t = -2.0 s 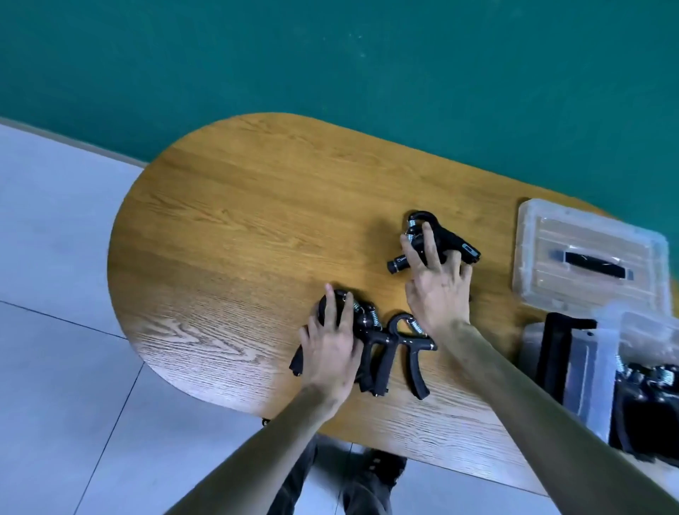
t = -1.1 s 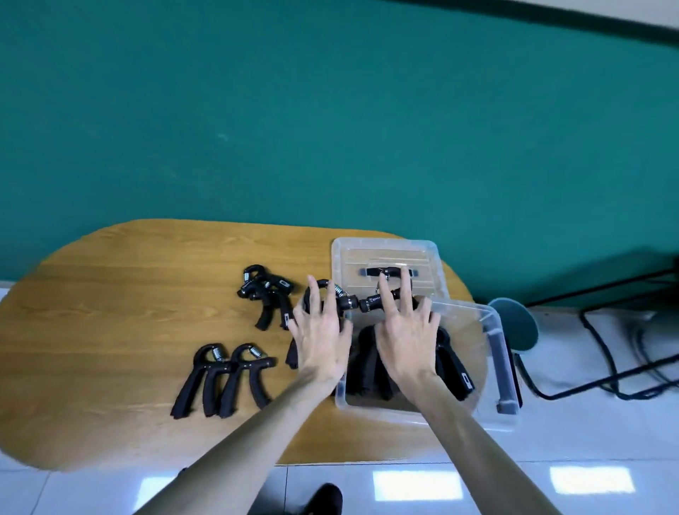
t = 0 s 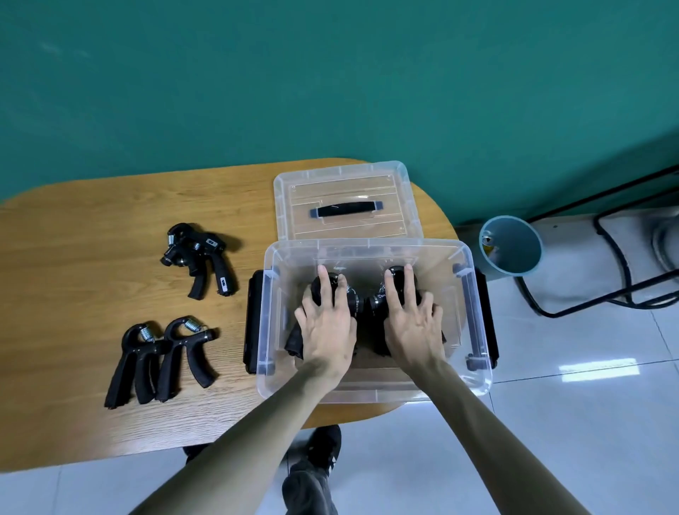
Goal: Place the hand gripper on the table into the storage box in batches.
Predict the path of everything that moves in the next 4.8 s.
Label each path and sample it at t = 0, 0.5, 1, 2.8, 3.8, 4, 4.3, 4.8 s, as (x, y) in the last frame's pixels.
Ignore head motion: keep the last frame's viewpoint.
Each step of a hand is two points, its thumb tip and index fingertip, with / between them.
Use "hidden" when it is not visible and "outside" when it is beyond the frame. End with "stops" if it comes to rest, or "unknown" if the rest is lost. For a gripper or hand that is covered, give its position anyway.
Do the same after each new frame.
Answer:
black hand gripper: (135, 363) (135, 363) (135, 363) (136, 362) (120, 319) (148, 305) (211, 292) (297, 296)
black hand gripper: (187, 245) (187, 245) (187, 245) (190, 244) (226, 263) (260, 259) (328, 259) (408, 282)
left hand: (343, 315)/(337, 276) (350, 298)/(336, 268) (256, 277)/(243, 241) (149, 374)/(127, 328) (138, 320)/(103, 274) (168, 304)/(134, 255) (231, 291)/(200, 238) (312, 295)/(298, 244)
right hand: (398, 325)/(396, 279) (380, 306)/(388, 270) (276, 281)/(280, 232) (183, 261)/(155, 230) (217, 295)/(190, 245) (253, 292)/(227, 236) (319, 293)/(301, 230) (399, 312)/(396, 254)

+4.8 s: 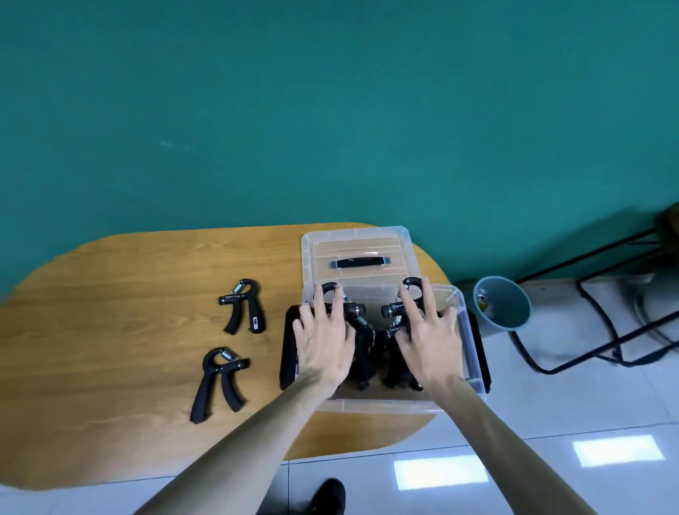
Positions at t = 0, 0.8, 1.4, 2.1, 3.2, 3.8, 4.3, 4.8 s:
black hand gripper: (331, 321) (350, 337) stops
black hand gripper: (415, 315) (409, 338) (420, 340) stops
black hand gripper: (219, 381) (219, 381) (219, 381) (219, 381) (219, 379) (185, 365) (186, 319) (300, 308)
black hand gripper: (245, 305) (245, 305) (245, 305) (245, 305) (248, 307) (244, 309) (255, 285) (374, 295)
left hand: (342, 321)/(334, 281) (354, 347)/(357, 306) (347, 329)/(341, 300) (205, 319)/(191, 300) (240, 399)/(221, 352) (203, 359)/(185, 335) (202, 317)/(184, 286) (320, 314)/(308, 277)
right hand: (409, 337)/(406, 292) (400, 349)/(402, 310) (369, 341)/(378, 309) (240, 293)/(240, 264) (235, 322)/(228, 292) (228, 323)/(223, 290) (246, 305)/(238, 266) (355, 314)/(362, 267)

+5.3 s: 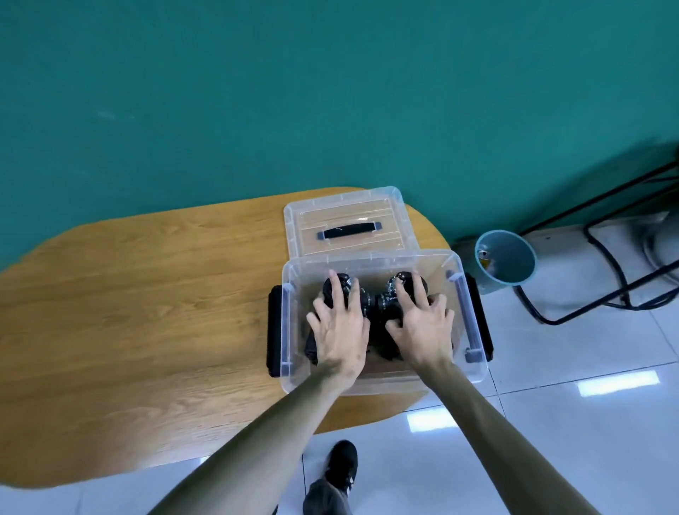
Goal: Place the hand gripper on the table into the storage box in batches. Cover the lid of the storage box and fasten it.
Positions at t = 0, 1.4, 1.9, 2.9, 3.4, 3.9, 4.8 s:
clear plastic lid with black handle: (349, 229) (349, 229) (349, 229) (350, 233) (355, 224) (353, 194) (369, 259)
left hand: (357, 316)/(350, 279) (361, 294)/(357, 273) (335, 191)/(328, 181) (329, 228)/(311, 212) (338, 218)/(319, 200) (335, 181)/(315, 161) (350, 242)/(321, 213)
right hand: (397, 324)/(402, 282) (385, 299)/(401, 272) (386, 198)/(392, 170) (372, 221)/(372, 205) (374, 212)/(378, 197) (378, 177)/(384, 161) (408, 239)/(412, 215)

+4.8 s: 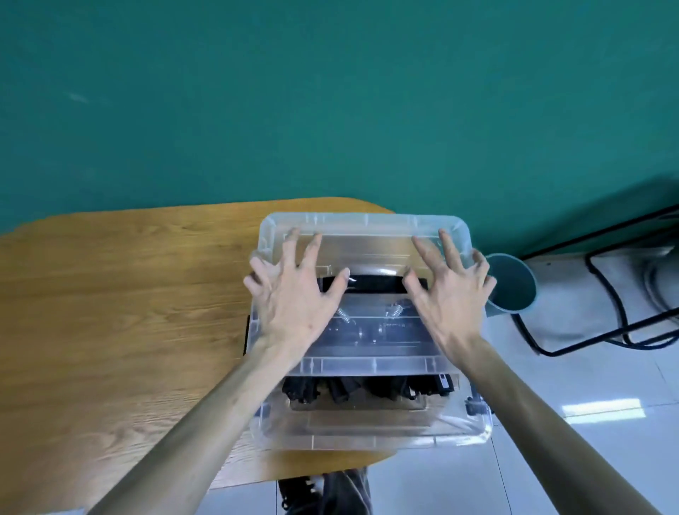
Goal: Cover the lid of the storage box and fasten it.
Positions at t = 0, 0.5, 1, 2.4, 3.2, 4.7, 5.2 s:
clear plastic lid with black handle: (366, 287) (369, 330) (369, 345) (369, 354) stops
left hand: (346, 268)/(314, 231) (349, 314)/(317, 277) (350, 332)/(315, 290) (346, 337)/(319, 293) (299, 350)/(265, 308) (336, 352)/(301, 314) (335, 348)/(302, 312)
right hand: (412, 268)/(418, 240) (411, 310)/(419, 285) (415, 328)/(421, 299) (405, 340)/(422, 298) (434, 356)/(446, 317) (423, 356)/(435, 320) (424, 357)/(434, 323)

